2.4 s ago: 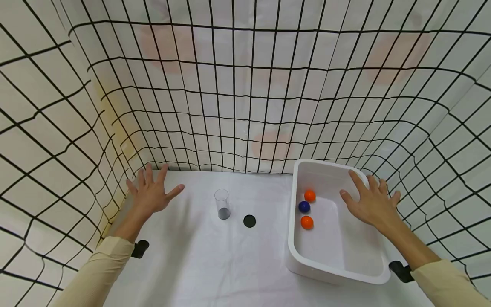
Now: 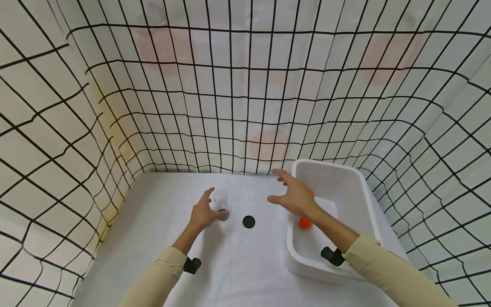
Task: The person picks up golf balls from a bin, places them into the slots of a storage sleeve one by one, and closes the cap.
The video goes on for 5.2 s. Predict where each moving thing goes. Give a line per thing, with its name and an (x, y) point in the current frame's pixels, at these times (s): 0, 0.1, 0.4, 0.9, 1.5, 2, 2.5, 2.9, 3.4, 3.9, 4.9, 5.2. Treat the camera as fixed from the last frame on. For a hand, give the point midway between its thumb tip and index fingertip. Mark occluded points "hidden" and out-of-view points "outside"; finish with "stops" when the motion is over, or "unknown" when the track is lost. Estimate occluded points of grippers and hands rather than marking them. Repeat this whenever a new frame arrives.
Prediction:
clear plastic storage sleeve: (222, 206) (222, 206) (222, 206) (222, 205) (220, 198) (220, 195) (222, 200) (222, 202) (223, 204) (222, 203) (219, 205) (218, 207)
right hand: (273, 184) (270, 186) (264, 191) (266, 194) (277, 182) (296, 172) (309, 178) (310, 193) (306, 208) (306, 218) stops

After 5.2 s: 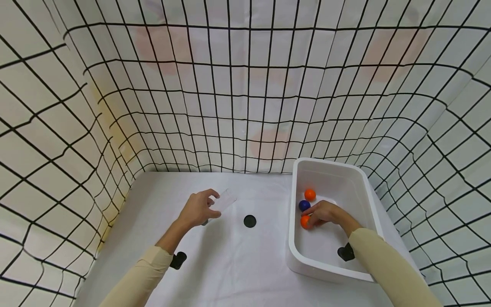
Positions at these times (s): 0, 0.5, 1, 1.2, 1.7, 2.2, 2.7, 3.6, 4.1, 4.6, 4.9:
clear plastic storage sleeve: (219, 206) (218, 206) (220, 205) (220, 204) (226, 201) (232, 199) (242, 197) (244, 196) (244, 196) (244, 196) (240, 199)
orange golf ball: (306, 222) (304, 213) (306, 202) (307, 195) (302, 182) (290, 175) (269, 180) (260, 187) (238, 200) hidden hidden
left hand: (224, 206) (224, 207) (226, 205) (227, 204) (232, 201) (239, 198) (248, 197) (251, 198) (251, 199) (249, 199) (245, 199)
right hand: (309, 220) (306, 212) (308, 199) (309, 193) (304, 179) (291, 173) (271, 178) (261, 185) (262, 186) (265, 182) (277, 173)

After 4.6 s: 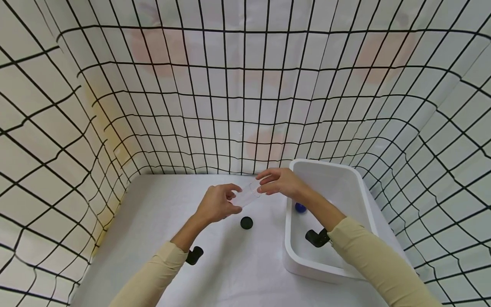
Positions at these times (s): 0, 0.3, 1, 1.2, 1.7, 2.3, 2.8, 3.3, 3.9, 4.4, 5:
clear plastic storage sleeve: (240, 198) (236, 200) (228, 201) (228, 201) (227, 200) (226, 200) (224, 201) (224, 202) (224, 202) (226, 201) (231, 198)
blue golf ball: (301, 207) (301, 207) (301, 207) (301, 207) (301, 207) (301, 207) (301, 206) (300, 208) (299, 206) (302, 189) (293, 174)
left hand: (245, 200) (242, 201) (234, 201) (233, 202) (232, 200) (231, 201) (230, 201) (229, 202) (229, 202) (231, 201) (236, 199)
right hand: (261, 183) (273, 174) (301, 179) (301, 184) (300, 194) (300, 198) (301, 203) (301, 207) (300, 206) (302, 187) (293, 172)

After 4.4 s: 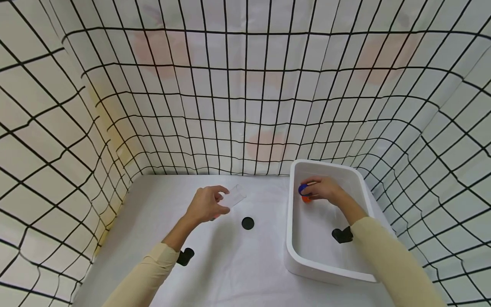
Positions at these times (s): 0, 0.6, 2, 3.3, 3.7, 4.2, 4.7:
clear plastic storage sleeve: (227, 201) (232, 199) (244, 197) (236, 200) (231, 201) (226, 203) (226, 203)
blue golf ball: (304, 189) (294, 174) (262, 188) (234, 201) (228, 203) (224, 204) (223, 205)
left hand: (233, 201) (238, 199) (251, 199) (242, 201) (237, 203) (232, 204) (231, 205)
right hand: (304, 188) (295, 172) (262, 187) (290, 173) (304, 176) (309, 186) (310, 193)

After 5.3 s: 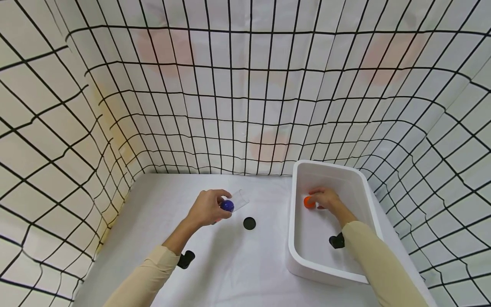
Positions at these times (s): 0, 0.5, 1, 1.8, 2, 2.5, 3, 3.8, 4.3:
clear plastic storage sleeve: (229, 205) (229, 205) (230, 205) (234, 205) (235, 204) (238, 201) (242, 200) stops
blue golf ball: (227, 206) (227, 207) (228, 207) (231, 206) (232, 205) (236, 202) (240, 201) stops
orange golf ball: (309, 202) (309, 206) (308, 202) (315, 190) (314, 186) (296, 176) (275, 183) (263, 191) (254, 197)
left hand: (235, 206) (234, 207) (235, 207) (238, 206) (240, 206) (243, 202) (247, 202) stops
right hand: (312, 198) (309, 203) (309, 199) (315, 188) (314, 183) (296, 174) (274, 182) (262, 190) (261, 190)

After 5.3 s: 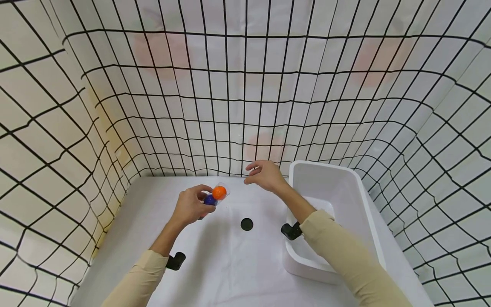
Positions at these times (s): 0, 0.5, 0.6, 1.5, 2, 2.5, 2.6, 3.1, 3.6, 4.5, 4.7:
clear plastic storage sleeve: (211, 200) (198, 200) (196, 200) (199, 209) (201, 209) (202, 210) (203, 210) (206, 212) (206, 216) (215, 217) (215, 217)
round black cap: (246, 224) (246, 224) (246, 224) (246, 224) (246, 224) (247, 223) (247, 222) (239, 214) (229, 199) stops
orange golf ball: hidden hidden hidden (193, 222) (195, 222) (197, 223) (198, 222) (200, 225) (200, 228) (210, 229) (211, 229)
blue golf ball: (210, 200) (196, 202) (194, 202) (197, 210) (201, 209) (202, 210) (202, 210) (205, 212) (205, 216) (214, 218) (214, 218)
orange golf ball: (219, 193) (204, 192) (203, 193) (204, 200) (207, 200) (208, 200) (209, 200) (211, 203) (212, 207) (221, 208) (221, 208)
left hand: (218, 199) (204, 199) (202, 200) (204, 207) (207, 207) (208, 208) (208, 208) (212, 210) (212, 214) (222, 214) (222, 214)
right hand: (248, 176) (229, 179) (226, 181) (241, 208) (248, 217) (249, 223) (249, 222) (240, 214) (230, 198) (228, 192) (228, 194)

